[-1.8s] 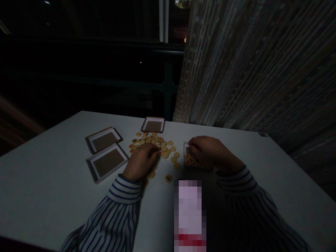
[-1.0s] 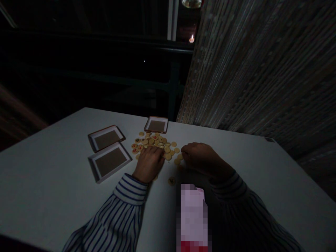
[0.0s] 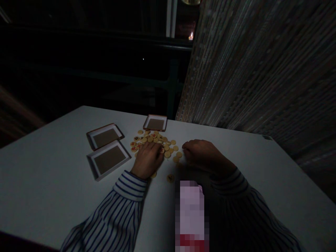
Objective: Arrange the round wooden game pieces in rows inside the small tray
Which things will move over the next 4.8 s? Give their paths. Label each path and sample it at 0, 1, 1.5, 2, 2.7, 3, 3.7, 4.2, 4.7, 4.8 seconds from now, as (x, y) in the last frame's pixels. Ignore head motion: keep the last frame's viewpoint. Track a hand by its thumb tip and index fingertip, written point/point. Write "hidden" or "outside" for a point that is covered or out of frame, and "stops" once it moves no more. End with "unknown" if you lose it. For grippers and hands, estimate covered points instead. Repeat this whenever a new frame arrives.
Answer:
round wooden piece with red character: hidden (165, 147) (170, 151) (182, 162) (182, 160) (187, 160) (206, 141) (208, 143) stops
left hand: (162, 152)/(162, 149) (167, 151)/(167, 143) (173, 155)/(171, 148) (188, 166)/(184, 160) (189, 166)/(184, 157) (192, 162)/(188, 156) (209, 139)/(206, 135) (208, 141)/(210, 137) (208, 142)/(209, 142) (208, 142)/(209, 143)
right hand: (186, 150)/(185, 150) (192, 148)/(188, 146) (197, 145)/(194, 144) (199, 146)/(196, 144) (209, 152)/(204, 148) (214, 151)/(207, 147) (219, 148)/(212, 143) (214, 147)/(209, 141) (211, 148)/(207, 142) (211, 148)/(207, 142)

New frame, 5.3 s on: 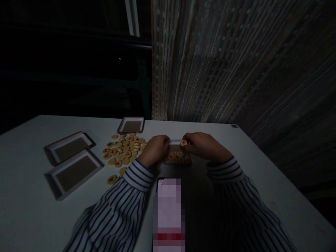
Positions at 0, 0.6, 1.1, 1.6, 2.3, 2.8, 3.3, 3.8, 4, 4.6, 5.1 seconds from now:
round wooden piece with red character: (184, 143) (185, 149) (185, 151) stops
left hand: (168, 142)/(171, 141) (165, 148)/(167, 148) (163, 148)/(165, 149) (163, 149)/(165, 149) (163, 148)/(163, 149) (164, 148)/(164, 150) (163, 148)/(164, 149) (161, 141)/(162, 141) (159, 137)/(160, 138) (143, 134)/(143, 134) (113, 141)/(114, 141)
right hand: (185, 145)/(185, 142) (186, 150)/(186, 149) (186, 153)/(187, 151) (187, 153)/(185, 149) (189, 154)/(185, 151) (189, 155)/(186, 152) (189, 153)/(186, 150) (189, 145)/(189, 146) (188, 141)/(187, 143) (183, 138)/(184, 140) (180, 137)/(179, 138)

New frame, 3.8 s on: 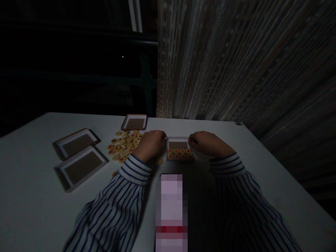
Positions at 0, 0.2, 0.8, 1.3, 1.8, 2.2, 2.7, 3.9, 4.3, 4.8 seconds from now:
round wooden piece with red character: hidden hidden hidden hidden (121, 159) (121, 159) hidden (120, 161) (119, 160) (117, 153)
left hand: (164, 138)/(165, 138) (162, 134)/(163, 135) (146, 131)/(147, 131) (117, 137)/(119, 137) (106, 146)/(108, 145) (107, 151)/(111, 148) (118, 160)/(122, 157) (122, 162)/(123, 159) (120, 161)/(123, 157) (117, 156)/(120, 150)
right hand: (192, 142)/(192, 144) (191, 138)/(190, 140) (186, 135)/(187, 137) (183, 134)/(182, 135) (179, 135)/(176, 132) (171, 141)/(169, 139) (148, 145)/(148, 142) (139, 154)/(139, 153) stops

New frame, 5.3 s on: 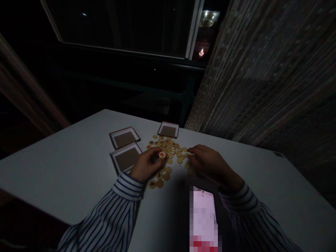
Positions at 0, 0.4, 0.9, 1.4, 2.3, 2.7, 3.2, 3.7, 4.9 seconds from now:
round wooden piece with red character: (162, 155) (165, 154) (179, 151) (203, 151) (218, 145) (219, 147) (218, 149) (219, 156) (218, 163)
left hand: (164, 158)/(163, 152) (168, 158)/(165, 152) (182, 153)/(179, 146) (206, 153)/(204, 145) (221, 144)/(219, 141) (220, 145)/(220, 145) (212, 146)/(212, 142) (201, 150)/(201, 148) (198, 155)/(199, 154)
right hand: (190, 156)/(187, 152) (207, 152)/(203, 147) (222, 149)/(217, 142) (236, 148)/(229, 140) (229, 148)/(222, 141) (222, 151)/(216, 144) (220, 153)/(216, 148) (220, 158)/(220, 157) (219, 163)/(218, 162)

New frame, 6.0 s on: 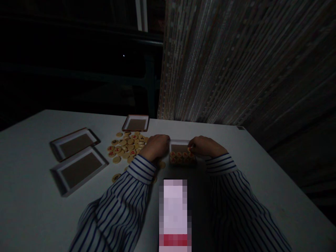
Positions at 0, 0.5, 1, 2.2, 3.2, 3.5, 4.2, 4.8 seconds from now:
left hand: (167, 144)/(169, 143) (167, 143)/(168, 143) (167, 143)/(168, 142) (157, 128)/(157, 130) (148, 115)/(150, 117) (146, 111)/(147, 113) (153, 109)/(152, 110) (138, 115)/(139, 119)
right hand: (192, 150)/(189, 148) (192, 150)/(190, 148) (192, 147)/(190, 147) (192, 139)/(193, 142) (186, 134)/(184, 136) (184, 132)/(182, 133) (188, 127)/(185, 129) (185, 129)/(181, 130)

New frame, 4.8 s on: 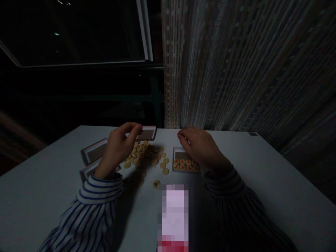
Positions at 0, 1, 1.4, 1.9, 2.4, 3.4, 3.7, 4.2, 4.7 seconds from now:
round wooden piece with red character: hidden (135, 160) (136, 160) (138, 159) (140, 159) (138, 153) (138, 154) (146, 157) (148, 159)
left hand: (140, 127)/(142, 130) (122, 147)/(123, 147) (134, 155)/(137, 155) (141, 161)/(140, 160) (141, 160)/(140, 160) (141, 155)/(143, 148) (142, 155)/(144, 150) (149, 160)/(148, 154) (151, 162)/(149, 157)
right hand: (181, 137)/(179, 138) (175, 140)/(175, 139) (154, 139)/(156, 140) (153, 149)/(155, 150) (153, 149)/(155, 149) (155, 148)/(156, 149) (153, 149)/(154, 150) (151, 154)/(152, 158) (152, 156)/(153, 160)

